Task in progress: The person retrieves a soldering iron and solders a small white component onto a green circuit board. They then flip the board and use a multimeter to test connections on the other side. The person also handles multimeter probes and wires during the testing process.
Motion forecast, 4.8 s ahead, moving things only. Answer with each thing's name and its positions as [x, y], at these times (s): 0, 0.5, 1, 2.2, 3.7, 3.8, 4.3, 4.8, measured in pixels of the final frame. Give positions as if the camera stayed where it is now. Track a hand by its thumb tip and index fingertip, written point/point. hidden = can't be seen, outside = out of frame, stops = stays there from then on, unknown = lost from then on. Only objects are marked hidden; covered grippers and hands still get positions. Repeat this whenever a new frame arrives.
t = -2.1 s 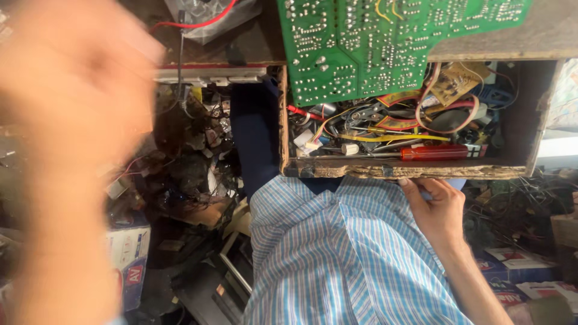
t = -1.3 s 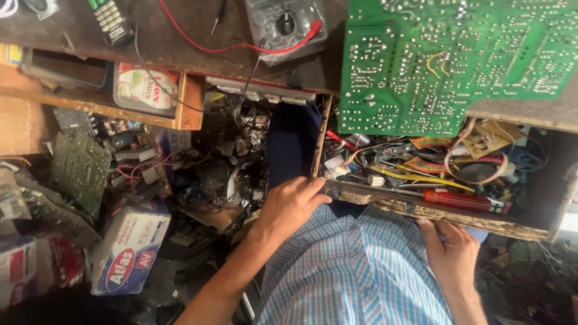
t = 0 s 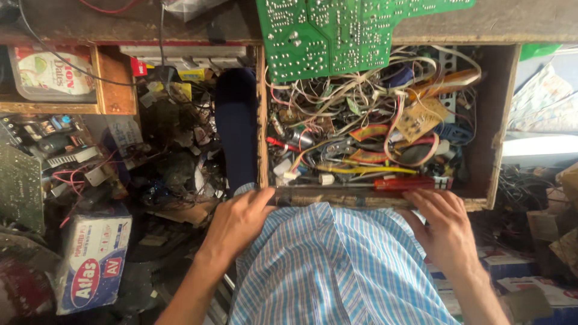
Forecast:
wooden drawer of tools and wires: [384, 126] [379, 125] [379, 138] [374, 138] [382, 128] [387, 120] [376, 108] [403, 152]
red-handled screwdriver: [397, 183] [397, 183] [397, 183] hidden [389, 185] [424, 56] stops
left hand: [275, 206]/[270, 188] [257, 209]/[255, 188] [257, 195]/[254, 183] [207, 126]/[203, 116] [265, 140]/[250, 144] [286, 143]/[271, 154] [266, 117]/[241, 139] outside
right hand: [402, 211]/[411, 191] [491, 193]/[506, 188] [490, 197]/[500, 189] [485, 157]/[502, 158] [434, 143]/[440, 151] [419, 137]/[425, 142] [410, 151]/[416, 147] [400, 177]/[405, 164]

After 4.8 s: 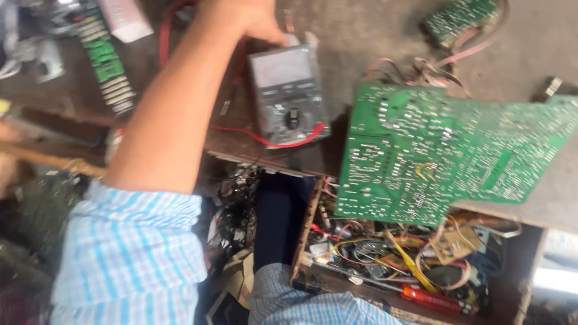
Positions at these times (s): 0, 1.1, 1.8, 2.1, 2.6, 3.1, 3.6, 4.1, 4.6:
wooden drawer of tools and wires: [420, 262] [476, 227] [481, 229] [492, 231] stops
yellow soldering iron: hidden hidden hidden [432, 248] outside outside outside outside [495, 268]
small white solder spool: hidden hidden [298, 184] [345, 186] [401, 108] [404, 134] [405, 161] [413, 161] [413, 158]
right hand: [418, 290]/[423, 279] [408, 212]/[412, 206] [391, 190]/[380, 192] [435, 251]/[416, 244] outside outside outside outside [502, 292]/[519, 279]

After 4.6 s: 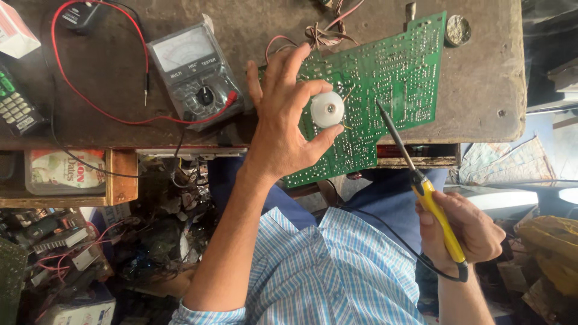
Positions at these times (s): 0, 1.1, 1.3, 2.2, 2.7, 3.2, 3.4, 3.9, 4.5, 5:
yellow soldering iron: [423, 188] [425, 184] [421, 178] [403, 162] [400, 162] [400, 162] [400, 162] [461, 170] [449, 127] [457, 148]
small white solder spool: [327, 109] [327, 108] [327, 107] [326, 106] [326, 107] [327, 108] [327, 108] [304, 107] [315, 104] [348, 108]
left hand: [341, 131]/[329, 92] [340, 131]/[329, 94] [340, 128]/[329, 91] [338, 123]/[325, 90] [337, 123]/[325, 91] [337, 124]/[325, 92] [337, 123]/[325, 92] [327, 115]/[297, 87] [335, 115]/[308, 87] [364, 119]/[345, 86]
right hand: [431, 206]/[443, 191] [436, 206]/[437, 187] [429, 198]/[437, 181] [407, 177]/[418, 163] [404, 175]/[414, 163] [402, 178]/[413, 165] [402, 177]/[412, 165] [455, 199]/[459, 168] [430, 153]/[442, 135] [455, 185]/[480, 155]

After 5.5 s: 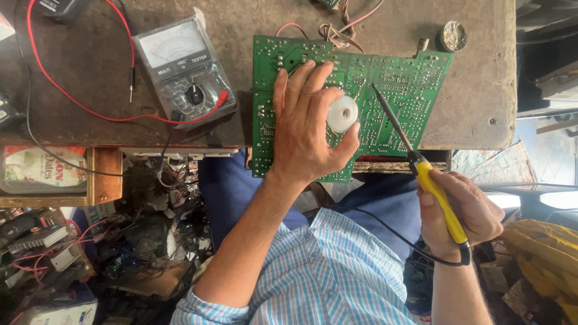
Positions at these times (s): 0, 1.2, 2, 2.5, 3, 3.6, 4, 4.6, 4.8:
yellow soldering iron: [423, 170] [425, 156] [427, 153] [428, 156] [428, 154] [449, 164] [453, 173] [434, 173] [425, 167]
small white solder spool: [341, 114] [343, 117] [344, 117] [345, 116] [344, 119] [346, 120] [344, 116] [333, 99] [332, 99]
left hand: [355, 122]/[340, 92] [355, 125]/[339, 96] [355, 125]/[339, 97] [357, 126]/[340, 94] [357, 129]/[340, 97] [359, 129]/[340, 97] [360, 127]/[339, 90] [345, 119]/[334, 78] [343, 119]/[332, 79]
right hand: [426, 183]/[437, 173] [444, 173]/[436, 159] [450, 168]/[439, 154] [451, 171]/[440, 157] [452, 170]/[441, 157] [473, 180]/[462, 165] [462, 197]/[469, 178] [441, 186]/[449, 176] [431, 179]/[441, 172]

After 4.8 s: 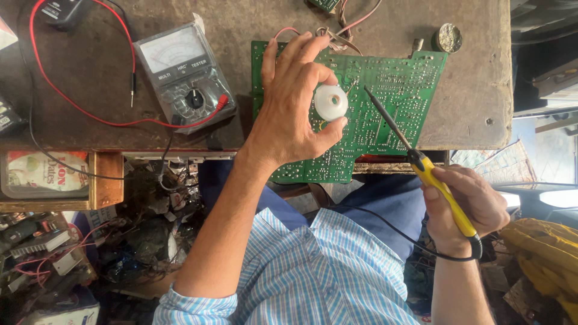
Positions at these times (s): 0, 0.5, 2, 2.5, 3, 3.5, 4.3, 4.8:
yellow soldering iron: [423, 167] [415, 159] [459, 181] [460, 185] [422, 192] [406, 182] [395, 174] [397, 174]
small white solder spool: [331, 102] [333, 103] hidden [228, 139] [323, 108] stops
left hand: [341, 121]/[330, 82] [341, 123]/[331, 84] [116, 305]/[109, 277] [237, 162]/[215, 125] [327, 134]/[321, 98] [337, 130]/[326, 94] stops
right hand: [428, 179]/[438, 171] [421, 170]/[430, 163] [478, 197]/[479, 184] [470, 203]/[476, 192] [427, 205]/[438, 199] [412, 192]/[425, 183] [402, 184]/[412, 181] [407, 181]/[412, 184]

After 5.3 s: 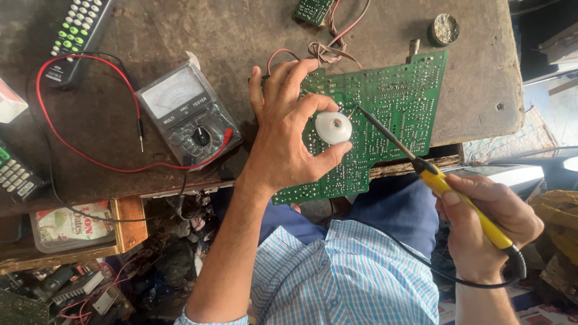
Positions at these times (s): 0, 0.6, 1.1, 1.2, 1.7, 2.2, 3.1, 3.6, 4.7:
yellow soldering iron: [433, 178] [432, 185] [425, 176] [424, 175] [425, 178] [421, 176] [429, 176] [430, 182] [436, 167]
right hand: [450, 187]/[455, 180] [447, 192]/[453, 187] [439, 183]/[443, 182] [437, 183]/[442, 181] [435, 190]/[444, 187] [432, 187]/[439, 183] [443, 185]/[448, 180] [443, 193]/[448, 186] [453, 176]/[449, 173]

